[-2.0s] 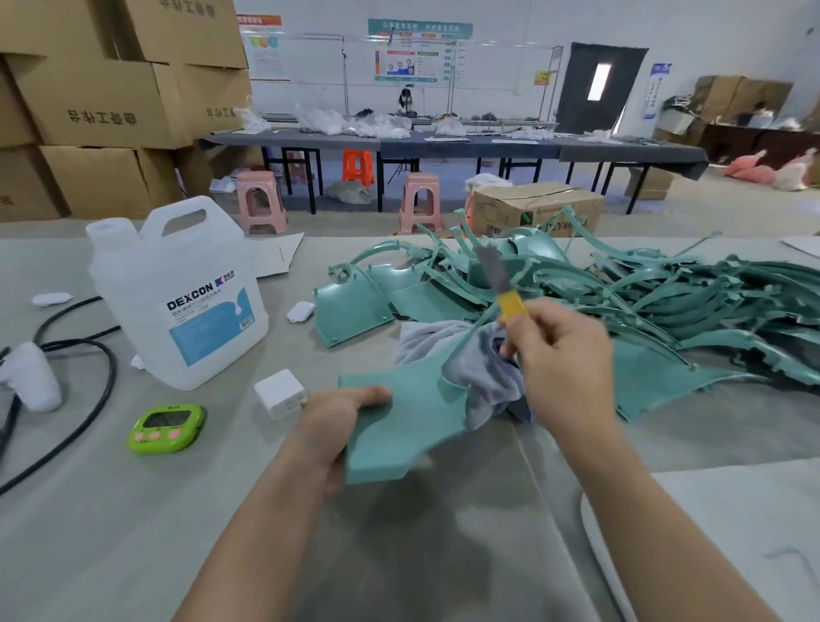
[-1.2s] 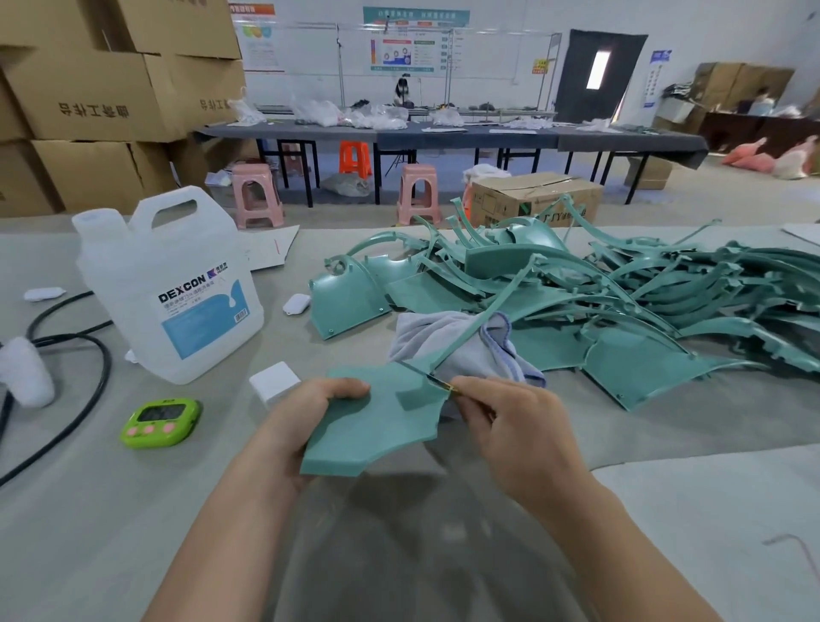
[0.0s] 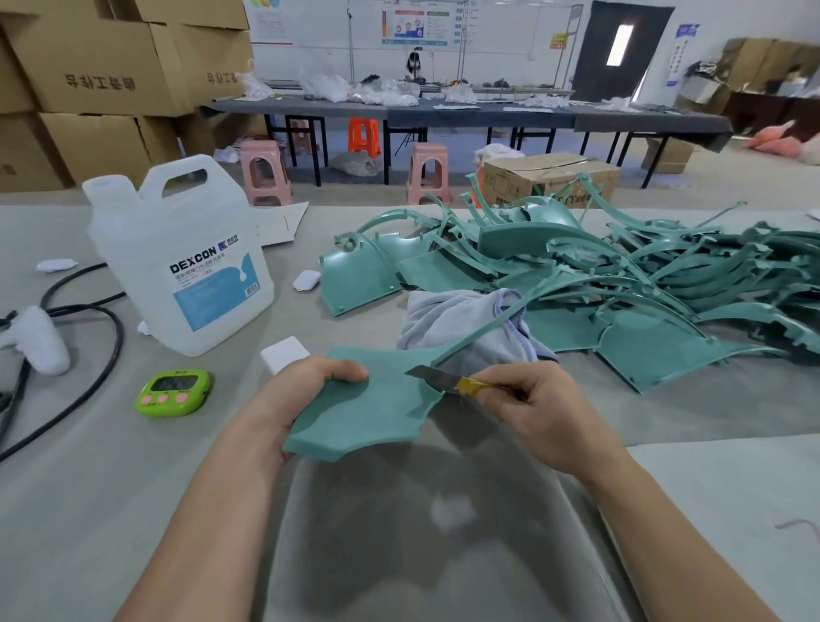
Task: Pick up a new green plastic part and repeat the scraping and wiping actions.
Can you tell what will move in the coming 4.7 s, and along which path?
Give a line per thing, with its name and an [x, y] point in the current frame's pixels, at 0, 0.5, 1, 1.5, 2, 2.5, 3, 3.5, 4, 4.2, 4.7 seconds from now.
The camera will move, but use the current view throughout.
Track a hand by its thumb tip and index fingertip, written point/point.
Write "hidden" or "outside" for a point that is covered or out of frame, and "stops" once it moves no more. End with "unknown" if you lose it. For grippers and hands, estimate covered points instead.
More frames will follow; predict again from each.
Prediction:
green plastic part: [372, 400] [369, 401] [365, 375] [367, 373] [379, 354] [384, 351] [392, 358] [385, 356] [392, 357] [376, 348] [372, 335]
yellow-handled knife: [464, 385] [474, 399] [456, 383] [453, 380] [451, 371] [402, 420] [471, 363] [431, 395] [468, 366] [449, 382] [423, 395]
left hand: [365, 384]/[374, 384] [363, 385]/[368, 386] [348, 364]/[351, 361] [351, 363]/[353, 360] [356, 350]/[363, 340] [361, 347]/[372, 344] [373, 352]/[382, 353] [369, 353]/[377, 352] [369, 353]/[376, 352] [346, 346]/[347, 338] [343, 344]/[342, 348]
right hand: [475, 391]/[460, 389] [484, 407]/[470, 398] [465, 392]/[452, 387] [462, 391]/[454, 395] [454, 388]/[458, 407] [409, 432]/[420, 442] [466, 379]/[470, 396] [438, 409]/[435, 413] [470, 376]/[471, 389] [449, 394]/[444, 396] [420, 411]/[414, 408]

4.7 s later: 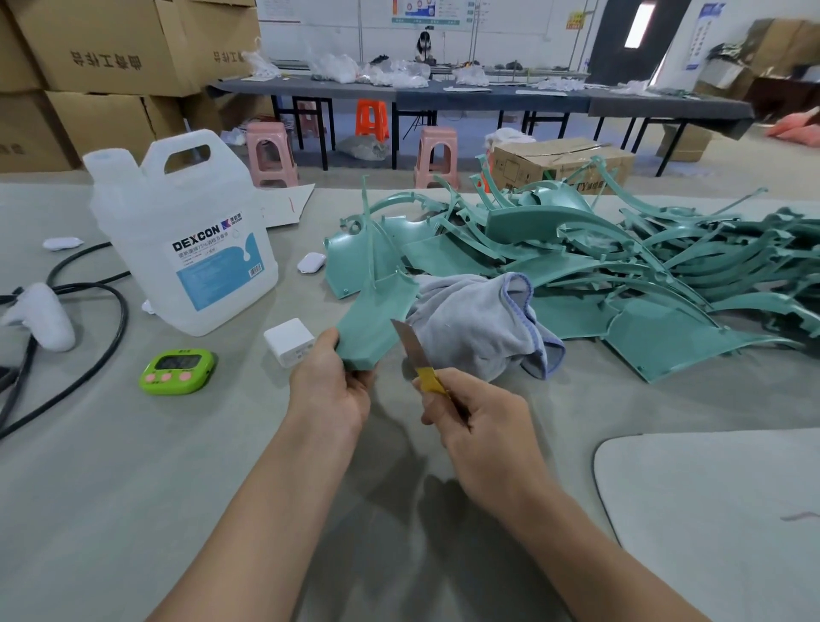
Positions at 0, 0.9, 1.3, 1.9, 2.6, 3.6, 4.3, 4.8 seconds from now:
green plastic part: [377, 318] [373, 322] [350, 326] [345, 322] [386, 340] [352, 347] [310, 461] [313, 338]
yellow-handled knife: [427, 377] [544, 323] [577, 350] [624, 387] stops
grey-blue cloth: [484, 324] [484, 324] [484, 324] [426, 262] [474, 288] [517, 231] [318, 383] [353, 450]
left hand: [347, 326]/[346, 331] [343, 322]/[339, 318] [312, 313]/[317, 308] [283, 289]/[299, 347] [348, 292]/[333, 346] [295, 346]/[297, 328] [275, 323]/[302, 314] [322, 305]/[328, 322]
right hand: [424, 394]/[417, 391] [535, 340]/[533, 366] [579, 339]/[617, 322] [449, 267]/[476, 238] [433, 272]/[447, 249] [538, 196]/[530, 186] [320, 393]/[314, 344] [376, 444]/[364, 398]

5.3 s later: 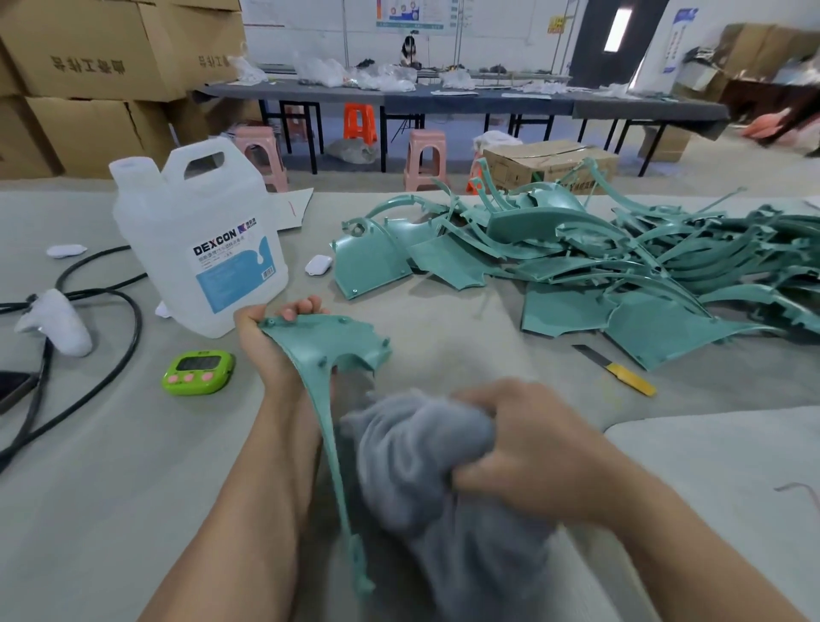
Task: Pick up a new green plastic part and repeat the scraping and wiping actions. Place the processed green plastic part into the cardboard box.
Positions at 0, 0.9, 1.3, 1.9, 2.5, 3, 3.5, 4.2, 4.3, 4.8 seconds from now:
green plastic part: [323, 349] [440, 333] [524, 316] outside outside hidden hidden hidden hidden hidden
green plastic part: [529, 224] [529, 224] [529, 224] [529, 224] [529, 224] [529, 224] [529, 224] [534, 227] [535, 221] [420, 261]
grey-blue cloth: [442, 494] [579, 360] [579, 360] [579, 360] [579, 360] [579, 360] [579, 360] [525, 363] [526, 360] [508, 355]
left hand: [272, 302]/[289, 319] [419, 323]/[376, 302] [522, 365]/[534, 358] outside outside outside [609, 361]/[642, 343] [441, 327]/[423, 305] [441, 327]/[423, 305] [383, 294]/[375, 266]
right hand: [464, 478]/[446, 442] [501, 390]/[481, 378] [569, 391]/[563, 410] outside outside outside [693, 345]/[682, 331] [590, 237]/[585, 220] [598, 226]/[577, 217] [530, 257]/[489, 240]

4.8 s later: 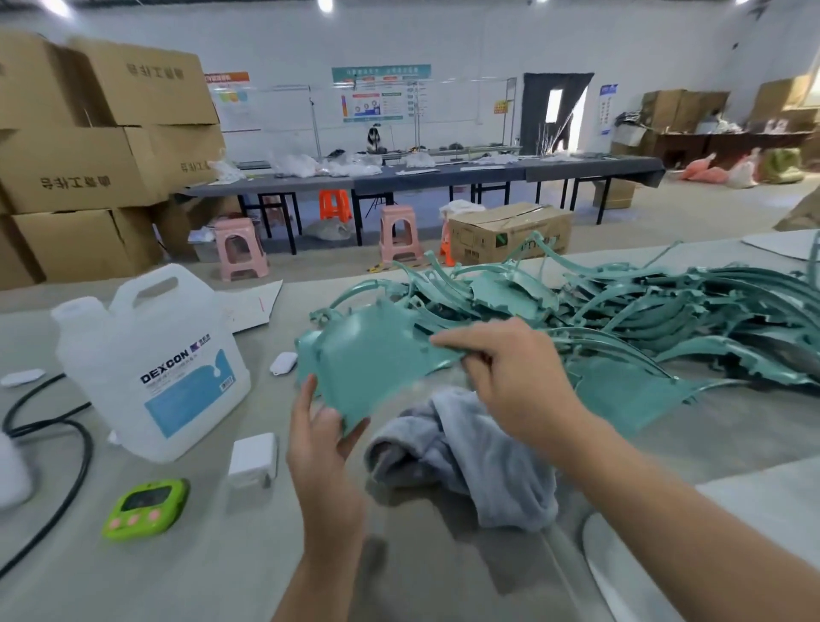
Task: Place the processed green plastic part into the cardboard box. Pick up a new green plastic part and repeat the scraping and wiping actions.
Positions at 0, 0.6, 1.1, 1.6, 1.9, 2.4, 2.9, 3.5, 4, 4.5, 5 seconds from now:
green plastic part: [374, 358] [304, 470] [365, 490] [404, 497] [383, 486] [365, 458] [398, 466] [419, 490] [342, 467] [346, 433] [428, 458]
yellow-handled knife: [610, 457] [610, 457] [610, 457] [610, 457] [585, 444] [584, 453] [576, 391] [473, 429] [415, 466] [503, 420] [504, 414]
left hand: [332, 405]/[325, 373] [287, 427]/[295, 443] [331, 444]/[340, 472] [369, 453]/[381, 446] [348, 444]/[363, 455] [328, 432]/[342, 435] [337, 427]/[340, 465] [373, 439]/[369, 487] [319, 426]/[326, 450] [277, 418]/[290, 463] [367, 437]/[382, 435]
right hand: [473, 351]/[430, 340] [487, 405]/[484, 386] [513, 419]/[508, 402] [464, 484]/[435, 446] [598, 446]/[612, 455] [598, 458]/[612, 469] [600, 406]/[591, 426] [479, 441]/[474, 447] [418, 481]/[407, 498] [510, 438]/[499, 433] [506, 425]/[499, 426]

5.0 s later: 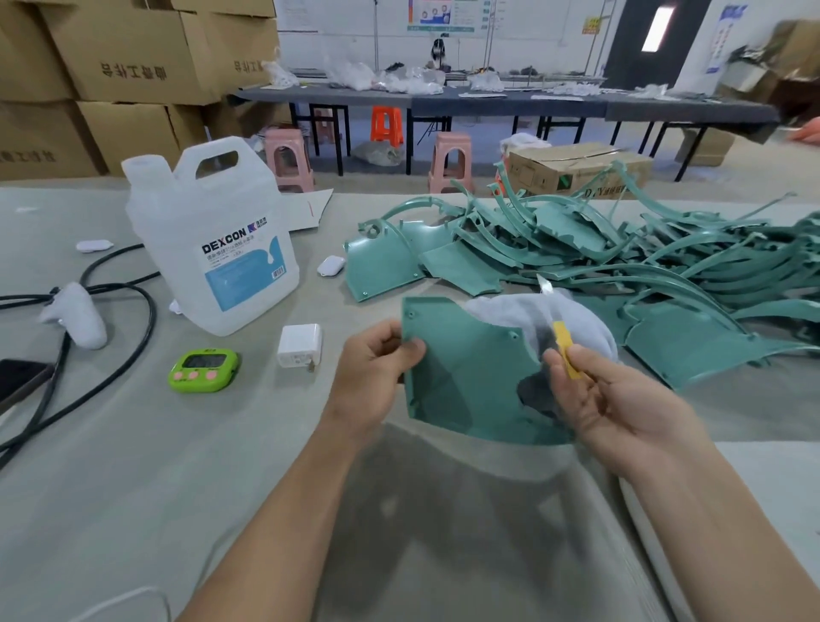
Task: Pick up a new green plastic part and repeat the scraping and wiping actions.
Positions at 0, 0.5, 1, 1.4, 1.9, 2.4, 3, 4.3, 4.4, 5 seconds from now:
green plastic part: [468, 372] [449, 374] [448, 373] [444, 373] [440, 372] [439, 374] [435, 372] [414, 318] [396, 283] [449, 341]
yellow-handled knife: [561, 336] [462, 294] [451, 281] [463, 288] [481, 309] [494, 318] [538, 354] [624, 311] [616, 307] [520, 348]
left hand: [414, 338]/[431, 337] [403, 317]/[430, 315] [407, 318]/[433, 323] [406, 320]/[431, 328] [398, 319]/[425, 315] [397, 320]/[423, 317] [394, 323]/[423, 320] [404, 316]/[388, 291] [378, 309]/[376, 299] [420, 362]/[429, 350]
right hand: [560, 347]/[553, 347] [483, 303]/[467, 311] [483, 282]/[461, 281] [493, 284]/[470, 282] [505, 314]/[485, 309] [513, 320]/[493, 314] [538, 348]/[520, 343] [596, 330]/[598, 328] [592, 331]/[590, 330] [512, 368]/[501, 368]

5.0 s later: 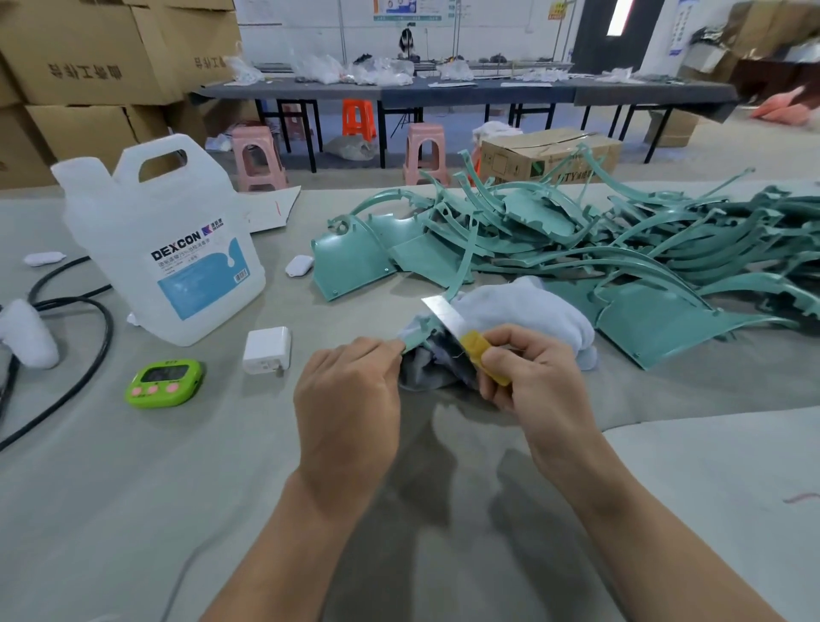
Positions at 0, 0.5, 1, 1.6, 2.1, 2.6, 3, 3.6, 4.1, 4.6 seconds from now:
green plastic part: [418, 336] [412, 337] [410, 343] [379, 357] [379, 357] [391, 358] [397, 362] [397, 361] [424, 341] [474, 318]
yellow-handled knife: [471, 342] [480, 334] [486, 333] [457, 350] [455, 365] [492, 342] [501, 338] [540, 314] [552, 295] [492, 165]
left hand: [388, 360]/[397, 347] [376, 364]/[395, 348] [378, 357]/[391, 348] [317, 383]/[355, 359] [326, 374]/[362, 354] [332, 375]/[369, 353] [346, 384]/[382, 361] [345, 388]/[382, 365] [351, 364]/[392, 338] [405, 423]/[448, 373]
right hand: [483, 359]/[470, 361] [495, 345]/[475, 347] [502, 339]/[482, 334] [474, 353]/[457, 365] [467, 363]/[453, 376] [505, 342]/[490, 346] [515, 344]/[517, 366] [568, 323]/[556, 337] [539, 308]/[535, 315] [501, 183]/[489, 191]

